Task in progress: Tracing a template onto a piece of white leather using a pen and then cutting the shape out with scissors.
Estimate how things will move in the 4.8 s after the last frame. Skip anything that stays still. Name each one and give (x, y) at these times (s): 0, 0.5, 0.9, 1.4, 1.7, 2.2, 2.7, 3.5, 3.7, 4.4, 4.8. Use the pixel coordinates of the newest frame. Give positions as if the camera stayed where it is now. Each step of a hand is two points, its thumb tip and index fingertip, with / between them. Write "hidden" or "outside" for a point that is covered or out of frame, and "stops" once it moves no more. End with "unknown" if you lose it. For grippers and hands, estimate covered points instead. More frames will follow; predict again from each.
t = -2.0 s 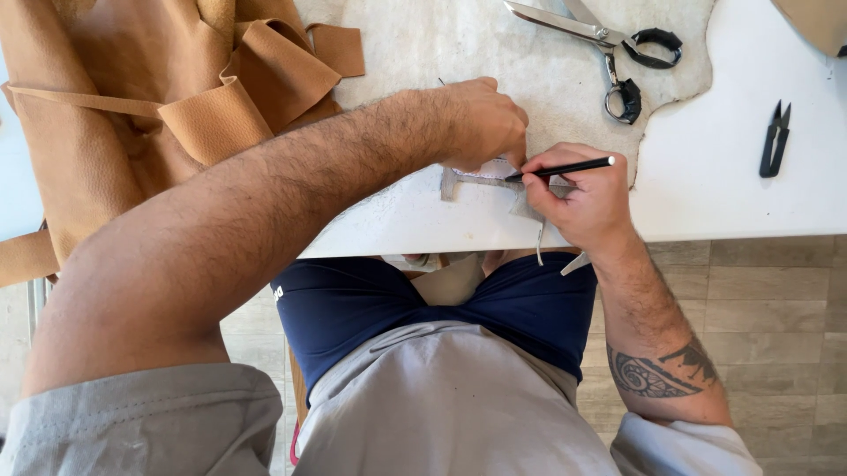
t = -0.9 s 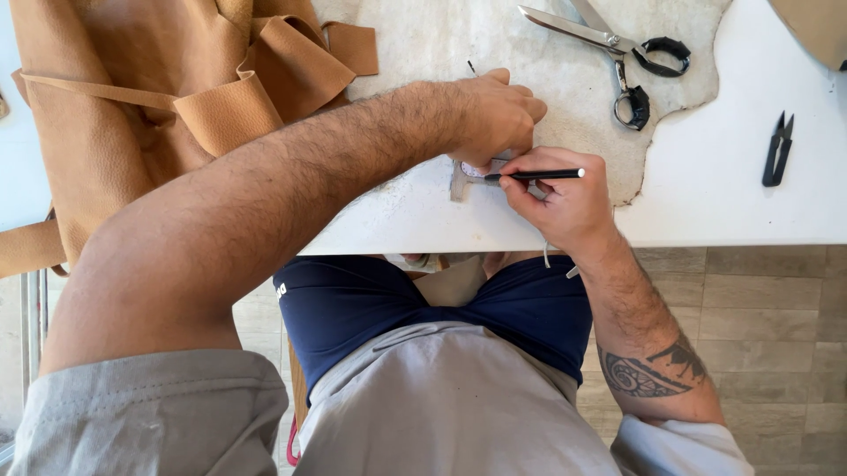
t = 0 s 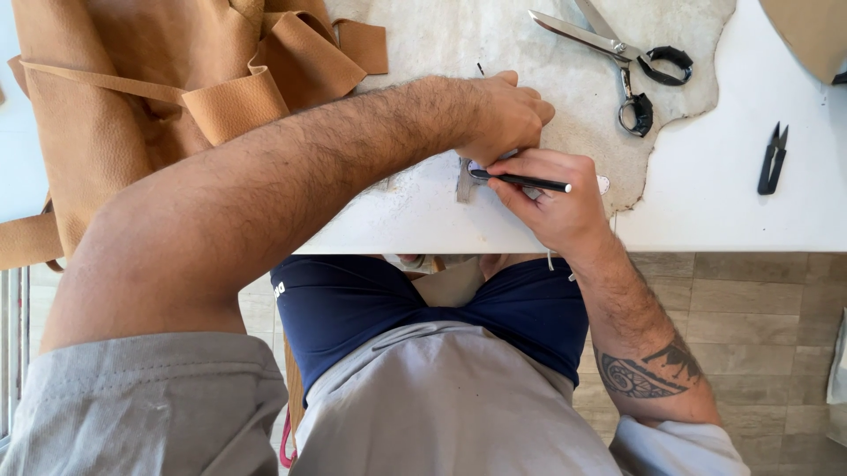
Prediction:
black pen: (521, 180) (532, 181) (633, 181) (600, 183) (606, 181) (607, 179) (616, 163) (586, 158) (582, 158) (706, 195) (724, 195)
white strap-shaped template: (482, 168) (481, 168) (535, 177) (536, 177) (536, 179) (536, 178) (555, 179) (536, 169) (525, 168) (541, 176) (541, 125)
left hand: (493, 158)/(496, 161) (492, 167)/(505, 168) (489, 171)/(537, 183) (488, 170)/(532, 183) (486, 170)/(530, 180) (489, 169)/(531, 182) (501, 166)/(527, 181) (501, 169)/(513, 176) (492, 172)/(516, 178) (502, 188)/(532, 151) (489, 136)/(515, 99)
right hand: (490, 178)/(493, 172) (504, 176)/(505, 172) (590, 173)/(585, 186) (564, 179)/(564, 184) (570, 178)/(570, 182) (569, 177)/(570, 180) (577, 159)/(580, 160) (556, 156)/(557, 155) (555, 156)/(555, 153) (678, 171)/(677, 170) (706, 173)/(700, 164)

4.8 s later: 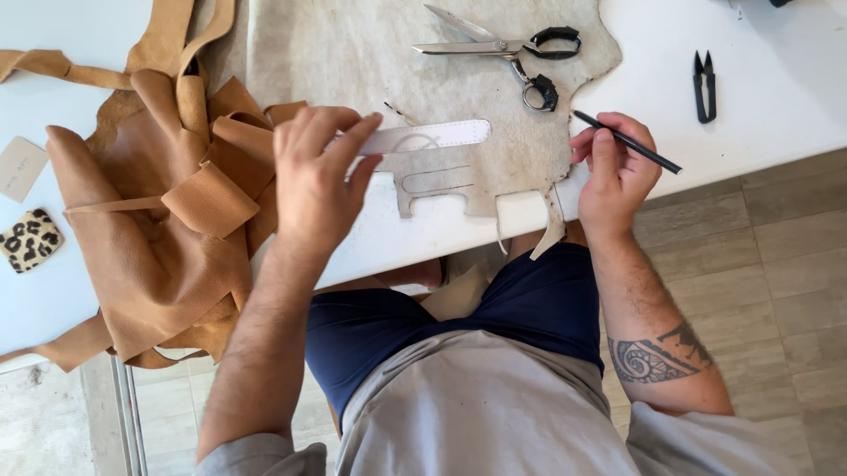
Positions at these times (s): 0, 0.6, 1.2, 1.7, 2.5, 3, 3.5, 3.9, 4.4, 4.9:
black pen: (627, 141) (491, 274) (565, 204) (552, 184) (505, 192) (503, 187) (504, 192) (503, 193) (501, 193) (548, 145)
white strap-shaped template: (418, 138) (420, 249) (411, 173) (423, 181) (424, 183) (421, 180) (419, 180) (417, 181) stops
left hand: (383, 159)/(382, 125) (418, 264)/(416, 260) (400, 166)/(410, 161) (445, 187)/(436, 170) (434, 189)/(432, 171) (434, 185)/(432, 180) (436, 187)/(432, 187) (438, 185)/(434, 186) (448, 186)/(451, 185) (452, 185)/(456, 185)
right hand: (602, 128)/(595, 122) (447, 268)/(456, 260) (529, 189)/(534, 183) (518, 167)/(524, 164) (480, 183)/(474, 178) (479, 180)/(472, 174) (481, 182)/(473, 181) (482, 181)/(475, 181) (482, 181)/(474, 181) (512, 152)/(512, 154)

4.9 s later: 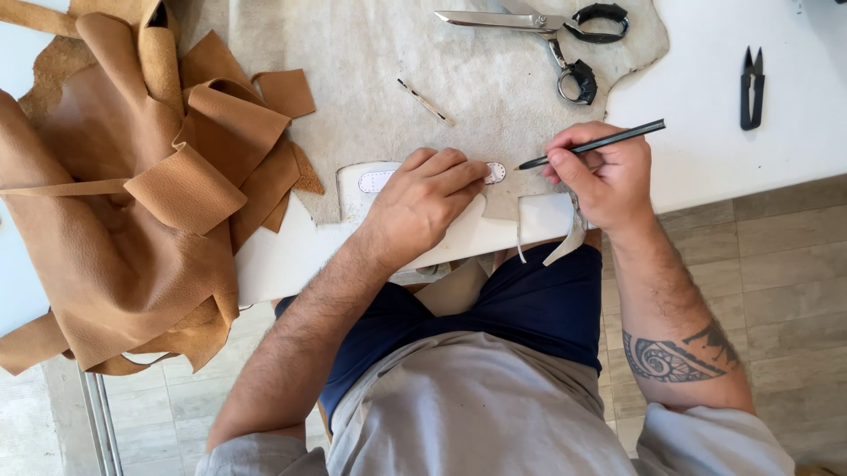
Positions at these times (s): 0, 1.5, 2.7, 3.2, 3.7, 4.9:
black pen: (592, 144) (541, 128) (473, 122) (496, 129) (744, 208) (688, 92)
white strap-shaped template: (433, 177) (431, 176) (431, 175) (431, 174) (438, 194) (131, 297)
left hand: (481, 186)/(482, 183) (480, 193)/(488, 184) (504, 225)/(488, 194) (506, 220)/(493, 184) (442, 189)/(462, 169) (125, 326)/(120, 326)
right hand: (549, 149)/(547, 151) (513, 138)/(513, 142) (471, 137)/(506, 141) (482, 134)/(505, 146) (719, 183)/(710, 177) (693, 116)/(710, 75)

